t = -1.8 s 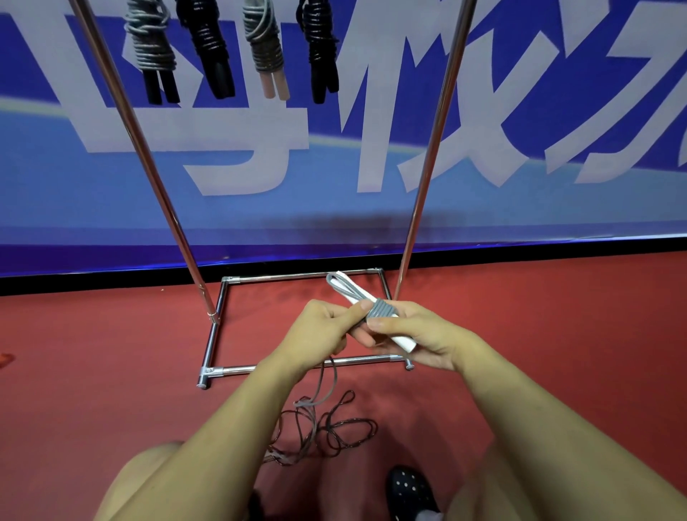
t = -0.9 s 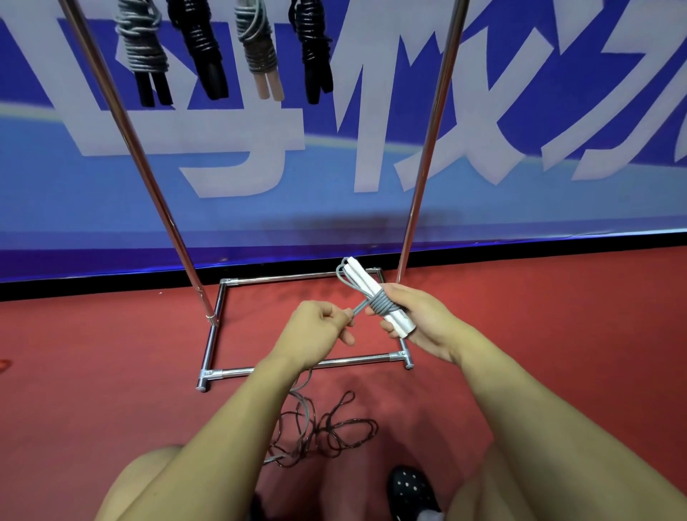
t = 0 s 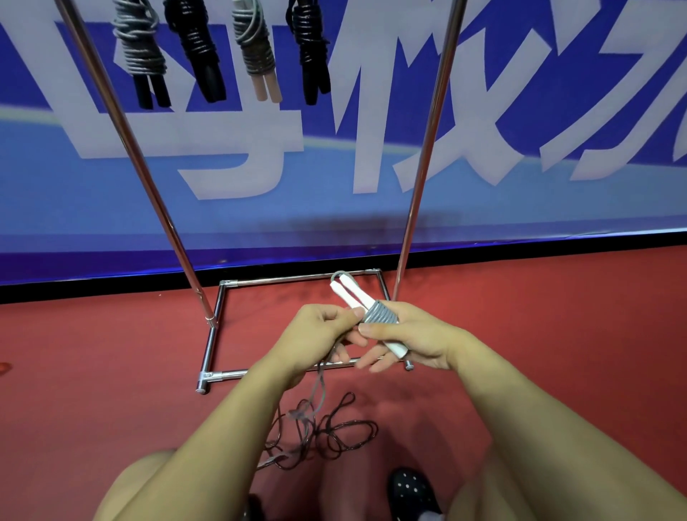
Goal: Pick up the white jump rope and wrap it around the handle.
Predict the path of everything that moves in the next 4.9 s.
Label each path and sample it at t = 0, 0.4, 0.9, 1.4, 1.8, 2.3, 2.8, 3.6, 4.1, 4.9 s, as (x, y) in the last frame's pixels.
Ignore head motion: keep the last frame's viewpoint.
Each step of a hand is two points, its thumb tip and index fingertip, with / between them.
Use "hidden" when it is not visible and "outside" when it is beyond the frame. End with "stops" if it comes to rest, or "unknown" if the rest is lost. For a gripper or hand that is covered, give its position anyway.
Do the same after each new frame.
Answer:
white-handled jump rope with gray cord: (376, 316) (391, 297) (372, 301) (361, 294) (358, 308) (342, 319) (377, 342) (370, 313) (393, 309) (374, 311)
left hand: (363, 307)/(363, 333) (345, 305)/(351, 333) (350, 303)/(347, 334) (344, 294)/(349, 335) (336, 283)/(346, 340) (328, 295)/(336, 340) (366, 323)/(363, 360) (362, 307)/(365, 325) (340, 317)/(353, 330) (340, 303)/(356, 327)
right hand: (358, 332)/(349, 324) (388, 277)/(369, 294) (372, 295)/(362, 291) (355, 303)/(359, 289) (347, 329)/(359, 303) (348, 302)/(336, 301) (363, 328)/(350, 341) (365, 293)/(363, 308) (381, 290)/(371, 304) (368, 304)/(357, 306)

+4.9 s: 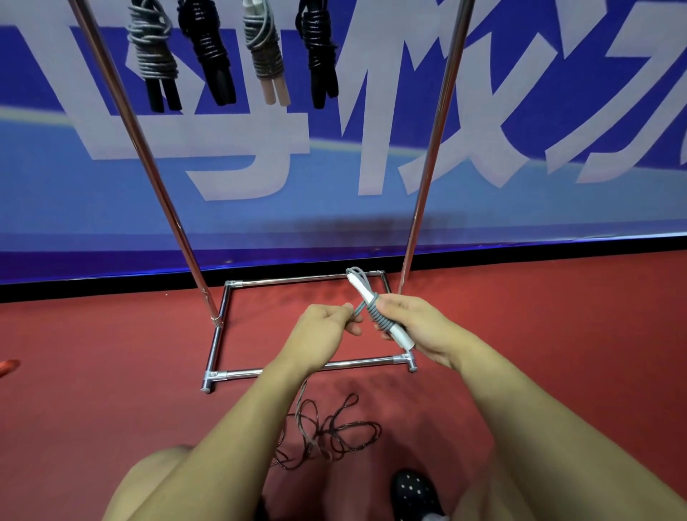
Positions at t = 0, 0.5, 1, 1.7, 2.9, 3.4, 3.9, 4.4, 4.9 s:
white-handled jump rope with gray cord: (380, 312) (380, 325) (387, 309) (391, 304) (399, 312) (404, 307) (395, 307) (395, 304) (384, 308)
left hand: (346, 303)/(361, 327) (371, 307)/(362, 345) (362, 301)/(365, 337) (356, 297)/(361, 320) (346, 311)/(358, 352) (353, 305)/(358, 323) (346, 295)/(355, 308) (347, 294)/(354, 309) (353, 298)/(360, 324)
right hand: (374, 304)/(363, 306) (361, 340)/(356, 318) (380, 283)/(366, 299) (386, 281)/(373, 305) (383, 285)/(372, 301) (393, 278)/(378, 294) (394, 270)/(374, 300) (391, 271)/(368, 286) (381, 278)/(358, 293)

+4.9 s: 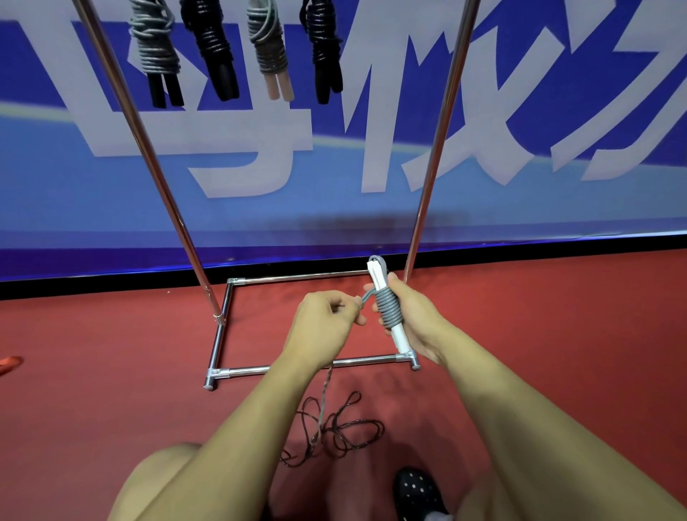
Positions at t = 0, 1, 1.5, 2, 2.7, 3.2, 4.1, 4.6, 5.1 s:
white-handled jump rope with gray cord: (389, 306) (402, 326) (407, 315) (393, 322) (377, 314) (382, 326) (391, 324) (393, 339) (417, 315)
left hand: (357, 295)/(364, 322) (354, 319)/(371, 336) (357, 311)/(360, 320) (363, 300)/(363, 327) (353, 294)/(362, 321) (349, 288)/(337, 326) (348, 304)/(363, 324) (356, 300)/(380, 325) (369, 329)/(387, 366)
right hand: (386, 275)/(362, 291) (372, 314)/(370, 313) (398, 287)/(375, 301) (379, 299)/(371, 295) (376, 290)/(377, 310) (360, 315)/(365, 304) (373, 300)/(363, 310) (361, 333)/(370, 320) (389, 295)/(391, 300)

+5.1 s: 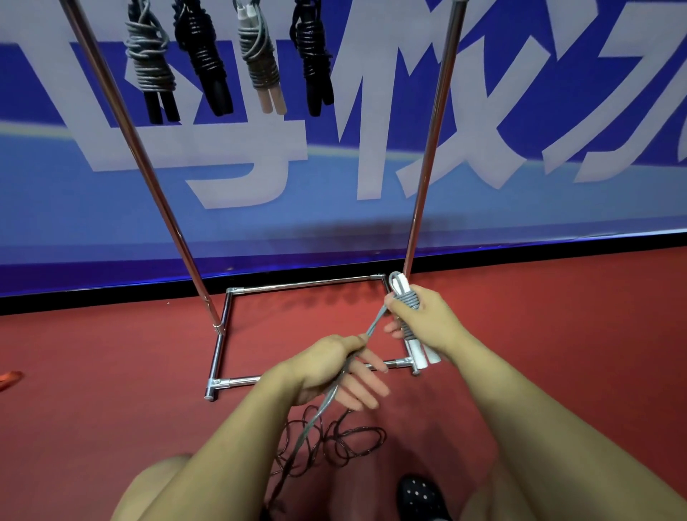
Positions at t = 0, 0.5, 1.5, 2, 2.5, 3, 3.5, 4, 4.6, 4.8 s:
white-handled jump rope with gray cord: (412, 320) (416, 315) (405, 328) (398, 325) (384, 340) (396, 341) (426, 316) (418, 318) (416, 324) (415, 331)
left hand: (364, 336)/(384, 372) (357, 303)/(365, 319) (360, 300)/(362, 324) (347, 304)/(360, 321) (351, 315)/(368, 321) (363, 315)/(366, 332) (366, 313)/(379, 334) (349, 315)/(347, 308) (363, 314)/(366, 305) (371, 322)/(375, 314)
right hand: (384, 301)/(386, 306) (390, 289)/(386, 291) (374, 308)/(368, 303) (389, 287)/(362, 302) (364, 315)/(364, 309) (362, 315)/(358, 317) (404, 281)/(404, 286) (411, 276)/(391, 290) (390, 287)/(390, 301) (384, 302)/(379, 308)

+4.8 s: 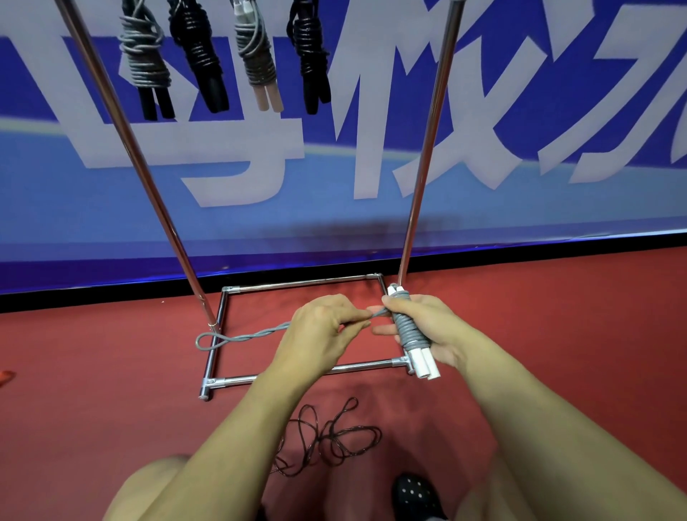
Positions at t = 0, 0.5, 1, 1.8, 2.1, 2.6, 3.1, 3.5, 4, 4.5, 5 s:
white-handled jump rope with gray cord: (411, 331) (402, 331) (395, 335) (401, 323) (391, 331) (372, 339) (375, 331) (398, 318) (388, 327) (391, 330) (395, 318)
left hand: (367, 321)/(372, 313) (360, 319)/(363, 311) (361, 324)/(365, 313) (363, 314)/(375, 317) (360, 317)/(368, 339) (341, 293)/(355, 343) (347, 289)/(361, 316) (338, 314)/(353, 329) (351, 323)/(355, 321) (357, 319)/(360, 309) (348, 305)/(364, 333)
right hand: (380, 301)/(375, 307) (392, 285)/(370, 304) (368, 299)/(366, 314) (382, 284)/(372, 294) (363, 295)/(365, 295) (350, 310)/(345, 297) (357, 327)/(348, 286) (376, 312)/(371, 297) (373, 309)/(367, 322) (363, 315)/(363, 308) (374, 301)/(360, 293)

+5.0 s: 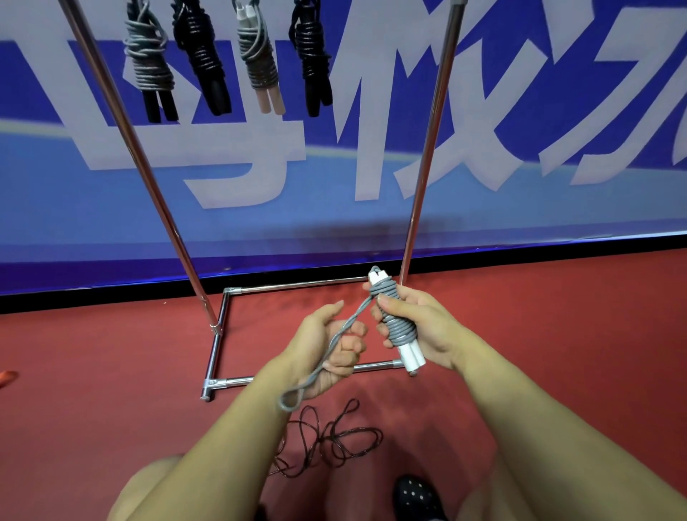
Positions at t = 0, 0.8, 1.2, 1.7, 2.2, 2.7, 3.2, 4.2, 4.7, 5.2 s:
white-handled jump rope with gray cord: (396, 319) (398, 320) (395, 331) (384, 331) (371, 334) (380, 331) (386, 326) (381, 355) (386, 340) (396, 323)
left hand: (349, 306)/(365, 334) (353, 314)/(358, 310) (361, 329)/(348, 339) (352, 315)/(352, 335) (338, 293)/(361, 333) (357, 293)/(372, 326) (348, 300)/(358, 334) (373, 331)/(374, 350) (365, 324)/(357, 335) (355, 305)/(350, 288)
right hand: (375, 302)/(361, 293) (376, 301)/(367, 298) (369, 315)/(367, 311) (365, 313)/(357, 306) (355, 319)/(349, 294) (367, 321)/(348, 313) (371, 315)/(361, 306) (360, 332)/(350, 320) (362, 316)/(357, 316) (379, 289)/(380, 292)

